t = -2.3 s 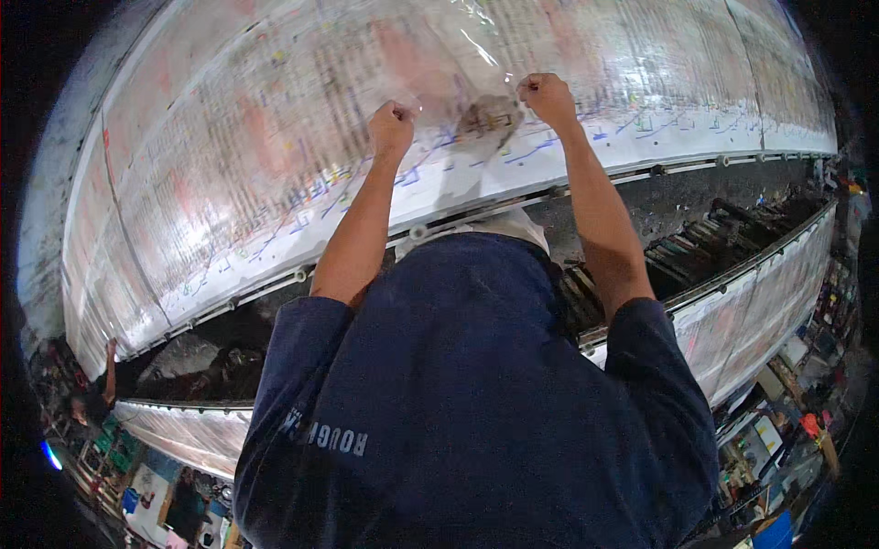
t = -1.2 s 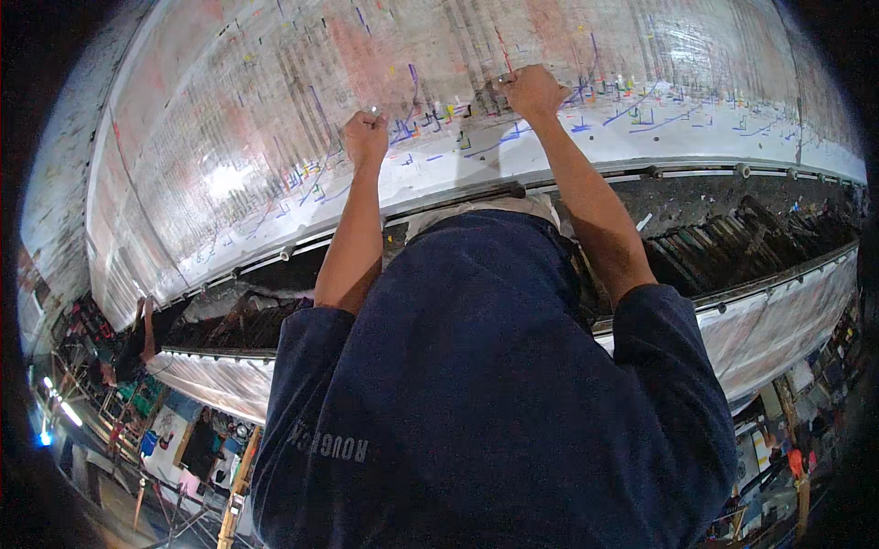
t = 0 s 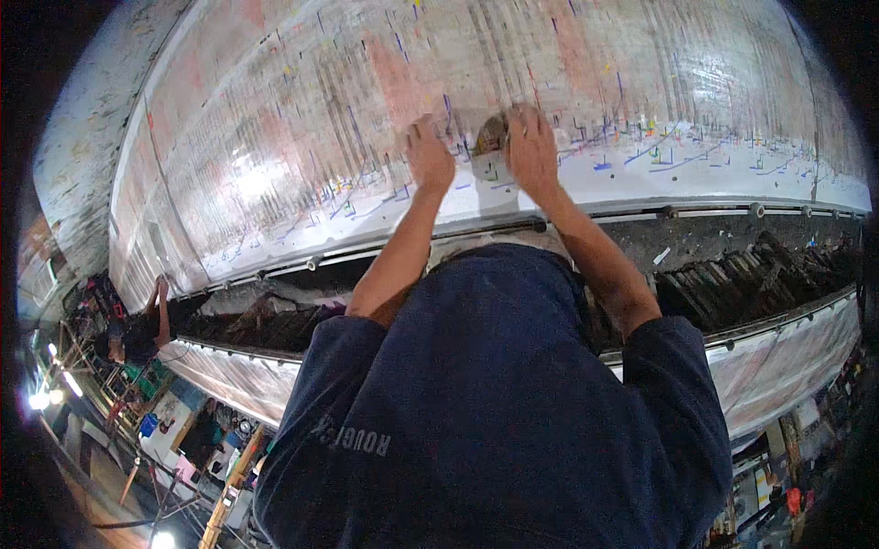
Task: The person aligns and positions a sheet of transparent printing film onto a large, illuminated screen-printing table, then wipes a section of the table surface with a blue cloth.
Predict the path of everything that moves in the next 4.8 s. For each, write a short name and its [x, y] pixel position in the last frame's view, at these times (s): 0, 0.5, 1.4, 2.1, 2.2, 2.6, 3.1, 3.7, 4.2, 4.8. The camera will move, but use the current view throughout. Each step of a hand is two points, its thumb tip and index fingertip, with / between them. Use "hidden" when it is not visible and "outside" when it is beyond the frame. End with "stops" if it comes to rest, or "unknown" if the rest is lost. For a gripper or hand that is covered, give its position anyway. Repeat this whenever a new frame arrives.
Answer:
left hand: [444, 143]/[423, 120] [466, 138]/[441, 89] [721, 170]/[711, 177] [814, 376]/[806, 377] [816, 372]/[815, 376] [836, 310]/[822, 321] unknown
right hand: [515, 136]/[519, 110] [491, 160]/[497, 121] [727, 190]/[738, 182] [786, 343]/[786, 327] [821, 336]/[809, 350] unknown

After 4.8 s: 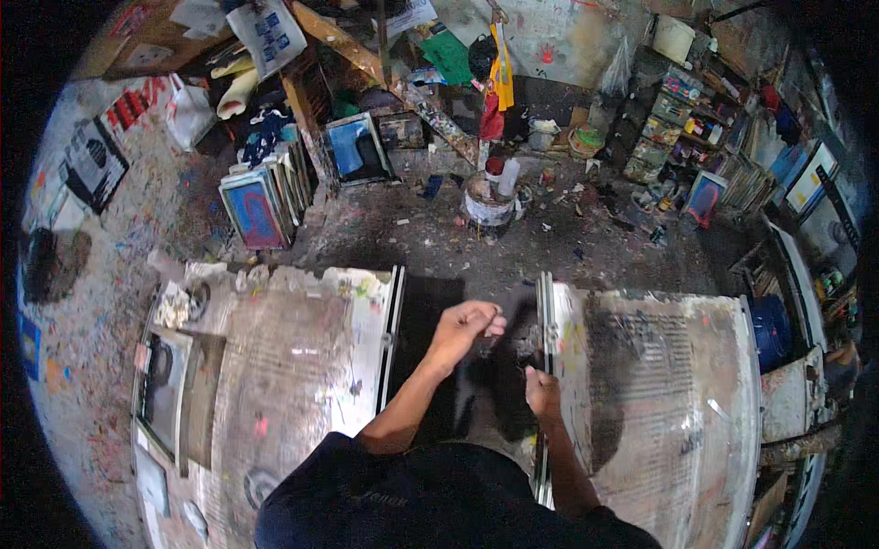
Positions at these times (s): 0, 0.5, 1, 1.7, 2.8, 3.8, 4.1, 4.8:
left hand: [490, 315]/[496, 314] [480, 207]/[479, 209] [450, 191]/[455, 189] [295, 270]/[302, 273] [240, 266]/[249, 269] [239, 228]/[245, 231] [251, 232]/[255, 235] [246, 226]/[251, 231]
right hand: [525, 369]/[526, 383] [463, 173]/[456, 174] [424, 159]/[425, 167] [358, 154]/[360, 156] [302, 192]/[306, 189] [272, 148]/[268, 148] [264, 153]/[263, 151] [265, 148]/[261, 147]

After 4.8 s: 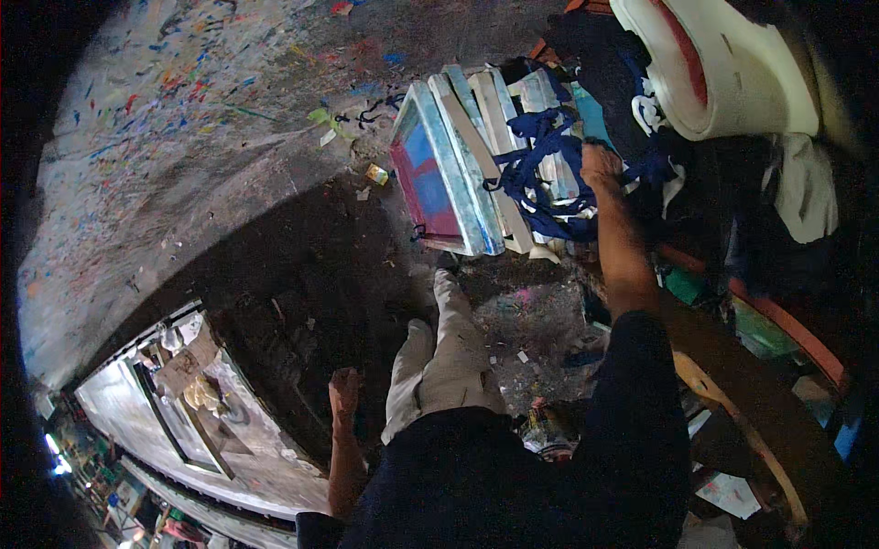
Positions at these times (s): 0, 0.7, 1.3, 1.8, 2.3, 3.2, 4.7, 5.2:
blue cloth: [582, 156] [369, 304] [345, 367] [313, 358] [260, 504] outside outside outside
tangle of navy fabric strips: [538, 176] [538, 176] [536, 173] [482, 256] [482, 256] hidden hidden hidden
small dark fabric scrap: hidden hidden hidden hidden [260, 471] [318, 523] hidden hidden
left hand: [353, 371]/[354, 373] [372, 317]/[367, 310] [354, 369]/[353, 367] [320, 361]/[323, 351] [268, 488]/[264, 484] outside outside [426, 544]/[428, 544]
right hand: [586, 159]/[588, 136] [461, 232]/[473, 212] [554, 213]/[565, 192] [445, 207]/[446, 177] [267, 470]/[268, 466] [315, 523]/[313, 521] outside outside

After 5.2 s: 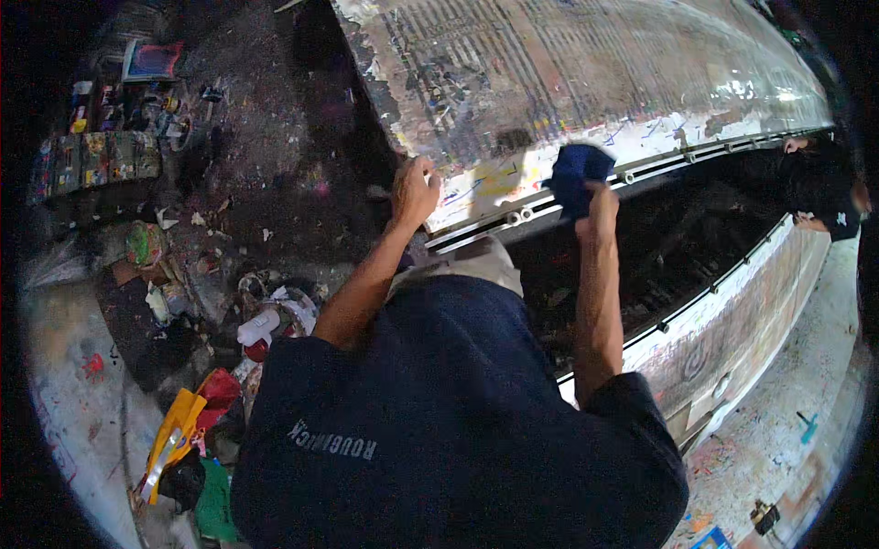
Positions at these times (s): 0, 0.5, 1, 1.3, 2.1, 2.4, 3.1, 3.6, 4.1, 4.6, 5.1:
blue cloth: [580, 177] [538, 52] [416, 142] [404, 93] [454, 165] [493, 140] [534, 123] [525, 129] [504, 71] [560, 124] [544, 127]
left hand: [439, 175]/[433, 170] [450, 183]/[417, 170] [461, 198]/[447, 200] [464, 199]/[451, 196] [468, 214]/[450, 199] [462, 198]/[447, 186] [541, 178]/[530, 170] [534, 175]/[527, 173] [532, 168]/[528, 164] [531, 164]/[523, 158] [522, 165]/[511, 154]
right hand: [588, 180]/[585, 168] [549, 58]/[547, 41] [434, 163]/[400, 150] [411, 130]/[389, 106] [465, 187]/[449, 169] [506, 142]/[492, 131] [550, 139]/[530, 124] [541, 138]/[519, 123] [515, 95]/[495, 77] [580, 142]/[558, 125] [555, 145]/[539, 133]

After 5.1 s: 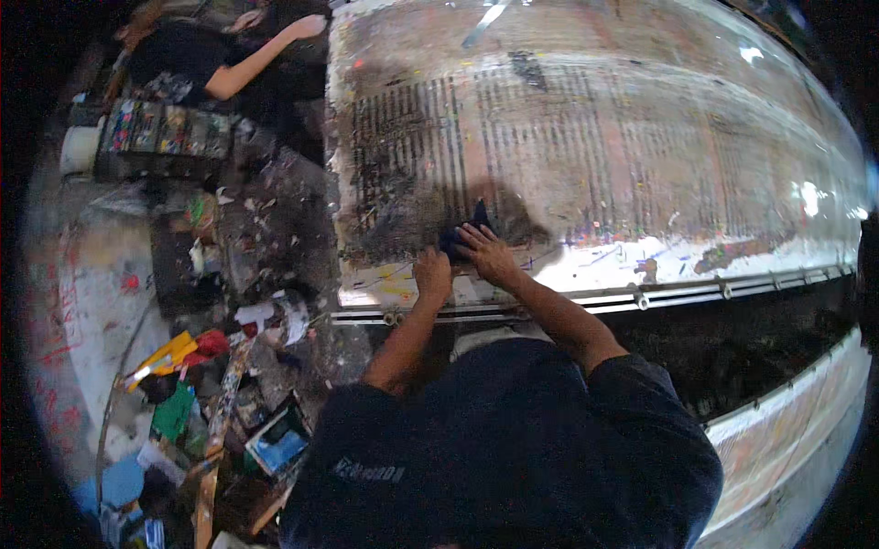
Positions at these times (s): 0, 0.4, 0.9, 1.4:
blue cloth: [464, 236] [453, 148] [488, 254] [608, 233]
left hand: [446, 267]/[438, 254] [450, 272]/[440, 264] [455, 264]/[445, 262] [537, 263]/[530, 247]
right hand: [472, 257]/[454, 243] [458, 168]/[441, 156] [495, 279]/[474, 261] [621, 233]/[614, 221]

